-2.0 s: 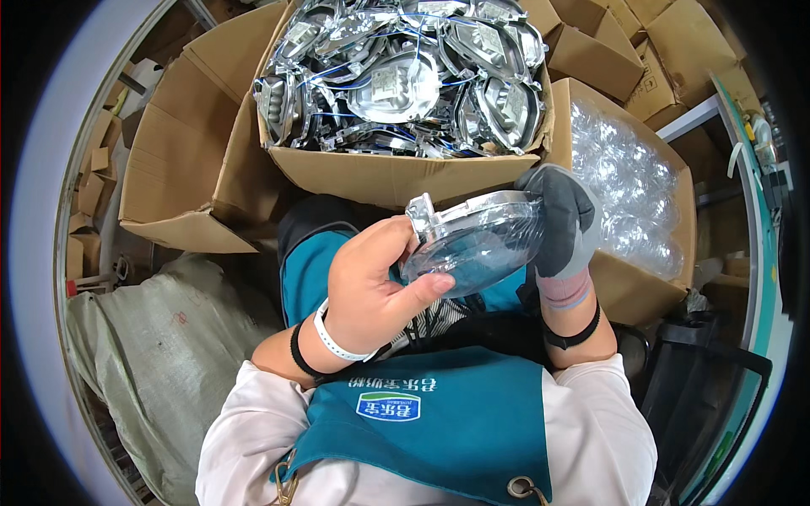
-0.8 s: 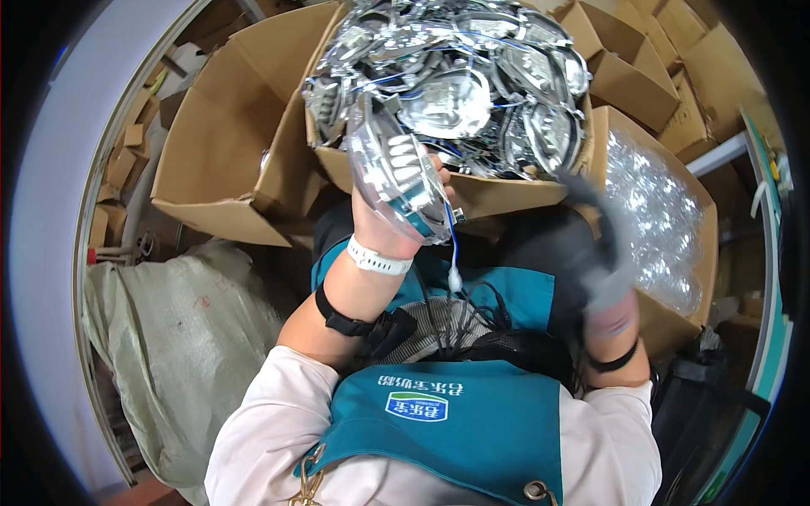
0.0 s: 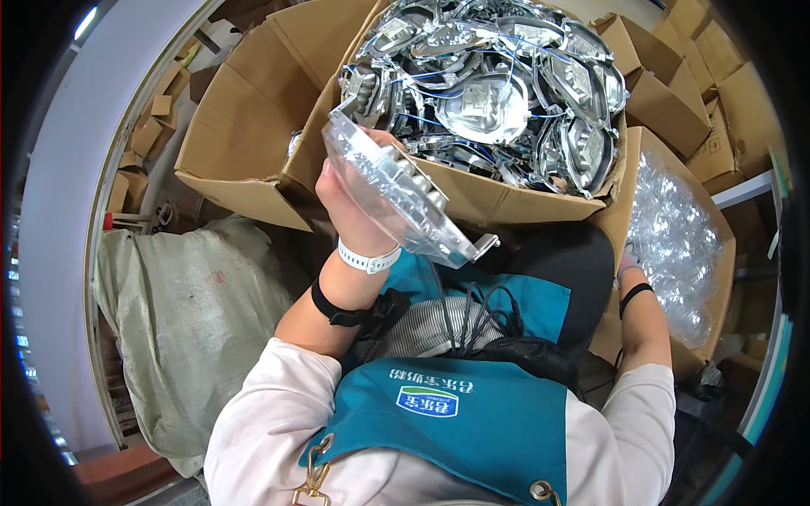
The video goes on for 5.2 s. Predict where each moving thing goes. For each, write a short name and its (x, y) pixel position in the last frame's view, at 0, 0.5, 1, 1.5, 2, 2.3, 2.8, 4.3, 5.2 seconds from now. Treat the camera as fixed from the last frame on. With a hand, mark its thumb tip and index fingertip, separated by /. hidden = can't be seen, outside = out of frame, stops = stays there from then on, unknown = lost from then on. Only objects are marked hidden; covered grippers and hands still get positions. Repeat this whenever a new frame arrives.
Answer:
chrome lamp with clear lens: (402, 190) (398, 227) (234, 115) hidden hidden hidden hidden hidden hidden
chrome lamp reflector: (363, 91) (363, 91) (363, 91) (375, 80) (466, 202) (550, 284) (525, 274) (543, 263) (521, 204)
clear plastic lens cover: hidden (639, 271) (681, 264) (689, 265) (560, 289) (580, 234) (557, 248) (535, 284) (510, 206)
left hand: (315, 159)/(366, 131) (432, 293)/(262, 214) (240, 124)/(224, 124) (396, 107)/(372, 80) (412, 195)/(439, 132) (477, 395)/(543, 275) (497, 388)/(520, 196) (522, 304)/(517, 270) (415, 156)/(454, 147)

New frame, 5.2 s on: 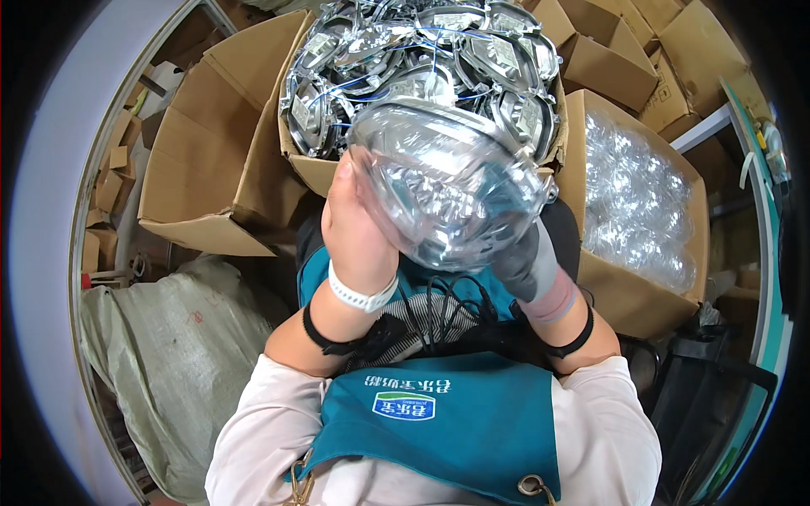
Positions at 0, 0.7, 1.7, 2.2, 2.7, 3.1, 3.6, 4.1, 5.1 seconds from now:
chrome lamp reflector: (445, 183) (444, 159) (481, 233) (439, 213) (365, 190) (343, 183) (161, 151) hidden hidden
clear plastic lens cover: (443, 190) (445, 163) (482, 258) (441, 240) (352, 207) (333, 198) (161, 151) hidden hidden
chrome lamp reflector: hidden hidden hidden hidden (374, 42) (374, 42) (374, 42) (374, 42) (455, 178)
left hand: (340, 162)/(378, 145) (341, 163)/(379, 154) (466, 268)/(473, 210) (429, 249)/(384, 184) (283, 179)/(333, 161) (310, 171)/(348, 163) (145, 169)/(154, 170) (345, 101)/(339, 70) (462, 152)/(421, 93)
right hand: (473, 215)/(453, 170) (459, 216)/(469, 162) (527, 224)/(521, 203) (476, 252)/(495, 189) (587, 182)/(600, 184) (585, 224)/(586, 223) (570, 232)/(576, 221) (592, 216)/(592, 199) (493, 159)/(442, 152)

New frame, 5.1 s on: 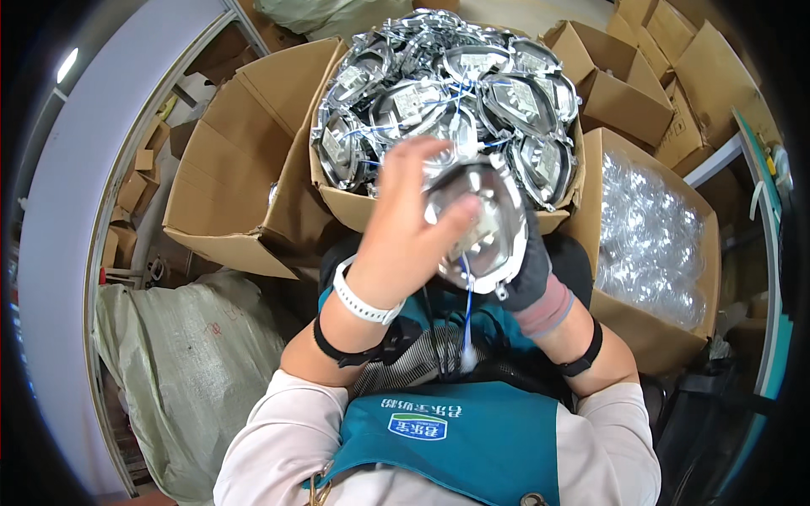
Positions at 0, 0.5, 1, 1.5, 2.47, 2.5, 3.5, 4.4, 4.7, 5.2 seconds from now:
chrome lamp reflector: (476, 223) (467, 244) (460, 258) (479, 265) (503, 271) (505, 275) (462, 202) (461, 279) (454, 267) (462, 219)
clear plastic lens cover: hidden (495, 243) (510, 254) (510, 259) (508, 295) (510, 298) (461, 206) (455, 298) (436, 278) (461, 244)
left hand: (483, 203)/(449, 142) (440, 290)/(480, 209) (461, 367)/(461, 189) (497, 363)/(465, 204) (495, 323)/(461, 306) (493, 322)/(458, 307) (387, 192)/(404, 167) (412, 254)/(420, 250) (402, 264)/(424, 208) (448, 278)/(402, 216)
right hand: (511, 205)/(465, 196) (442, 296)/(461, 211) (498, 341)/(517, 201) (527, 327)/(511, 197) (571, 222)/(546, 233) (574, 222)/(547, 233) (471, 266)/(486, 217) (448, 322)/(480, 275) (451, 332)/(481, 301) (555, 246)/(588, 186)

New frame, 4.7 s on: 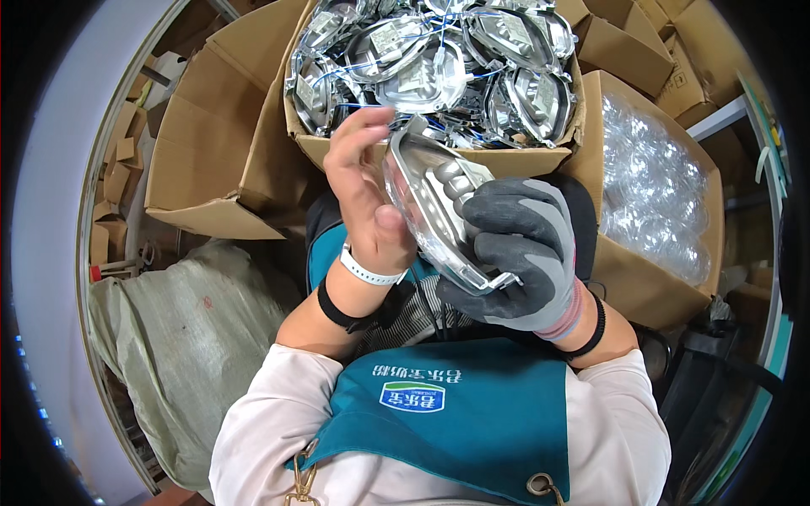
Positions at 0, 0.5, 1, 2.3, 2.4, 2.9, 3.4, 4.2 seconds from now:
chrome lamp reflector: (445, 205) (452, 153) (402, 118) hidden hidden hidden hidden hidden
clear plastic lens cover: (424, 218) (453, 180) (406, 124) hidden hidden hidden hidden hidden
chrome lamp reflector: (509, 38) (509, 38) (509, 38) (509, 38) (509, 38) (509, 38) (510, 32) (488, 194)
clear plastic lens cover: hidden hidden hidden hidden hidden (644, 220) (654, 194) (528, 198)
left hand: (378, 201)/(404, 136) (440, 220)/(381, 150) (393, 183)/(331, 161) (207, 115)/(208, 123) (233, 82)/(224, 78) (520, 79)/(532, 35) (525, 57)/(537, 52) (459, 357)/(481, 130)
right hand: (447, 282)/(481, 244) (562, 183)/(595, 118) (592, 207)/(599, 202) (636, 239)/(660, 211) (634, 246)/(659, 211) (624, 236)/(656, 205) (635, 204)/(678, 171) (465, 246)/(474, 159)

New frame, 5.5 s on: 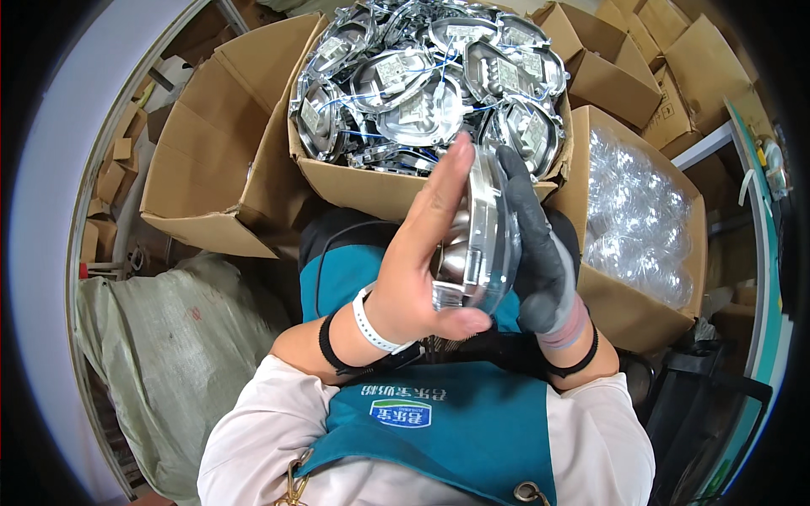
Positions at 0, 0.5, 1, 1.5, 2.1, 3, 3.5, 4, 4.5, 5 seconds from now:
chrome lamp reflector: (468, 230) (508, 260) (499, 249) (468, 173) (477, 163) (417, 198) (224, 146) hidden hidden hidden
clear plastic lens cover: (502, 230) (504, 289) (504, 273) (467, 175) (477, 166) (397, 215) (222, 157) hidden hidden hidden
chrome lamp reflector: (502, 72) (502, 72) (502, 72) (502, 72) (502, 72) (502, 72) (502, 72) (502, 72) (513, 56) (533, 231)
clear plastic lens cover: hidden hidden hidden hidden hidden hidden hidden hidden (647, 251) (606, 234)
left hand: (482, 333)/(457, 154) (495, 306)/(505, 258) (491, 304)/(485, 255) (385, 164)/(406, 139) (472, 212)/(420, 161) (341, 162)/(390, 156) (189, 156)/(206, 130) (209, 116)/(214, 116) (484, 56)/(468, 39) (522, 161)/(520, 140)
right hand: (506, 306)/(494, 183) (514, 230)/(520, 245) (566, 206)/(540, 222) (488, 250)/(486, 186) (516, 212)/(498, 167) (606, 182)/(612, 155) (598, 253)/(625, 222) (604, 250)/(635, 226) (639, 233)/(665, 233) (582, 188)/(568, 141)

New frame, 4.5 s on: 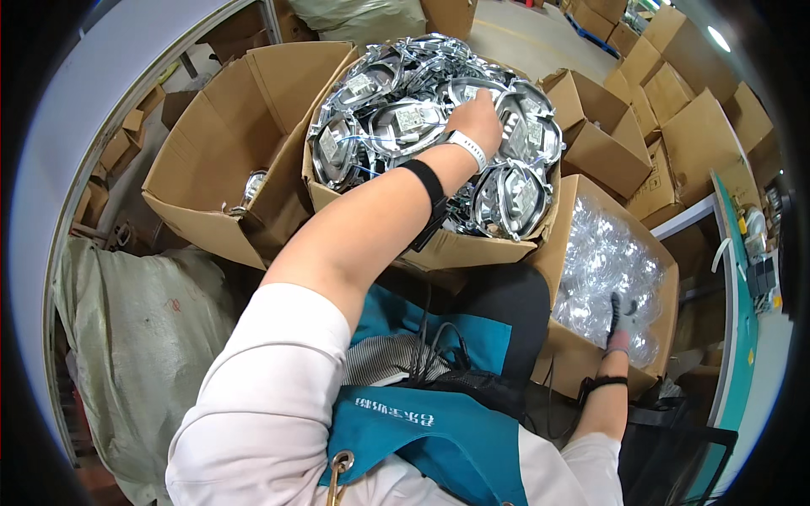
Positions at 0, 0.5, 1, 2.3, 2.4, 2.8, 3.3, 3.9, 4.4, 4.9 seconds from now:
chrome lamp reflector: (519, 126) (514, 278) (388, 242) (431, 299) (444, 292) (441, 286) (384, 266) (384, 270) (410, 274) (458, 291)
clear plastic lens cover: (616, 312) (577, 293) (429, 229) (440, 324) (444, 316) (447, 307) (413, 270) (443, 276) (443, 274) (456, 314)
left hand: (494, 120)/(483, 102) (511, 222)/(512, 204) (418, 327)/(366, 194) (437, 324)/(457, 279) (444, 331)/(441, 292) (439, 323)/(435, 294) (380, 339)/(400, 202) (392, 347)/(384, 198) (423, 363)/(408, 205) (442, 335)/(437, 299)
right hand: (610, 296)/(635, 297) (558, 250)/(553, 207) (401, 264)/(425, 200) (455, 265)/(453, 261) (460, 258)/(458, 260) (455, 260)/(459, 259) (383, 330)/(407, 225) (420, 370)/(454, 230) (421, 345)/(448, 234) (467, 266)/(474, 273)

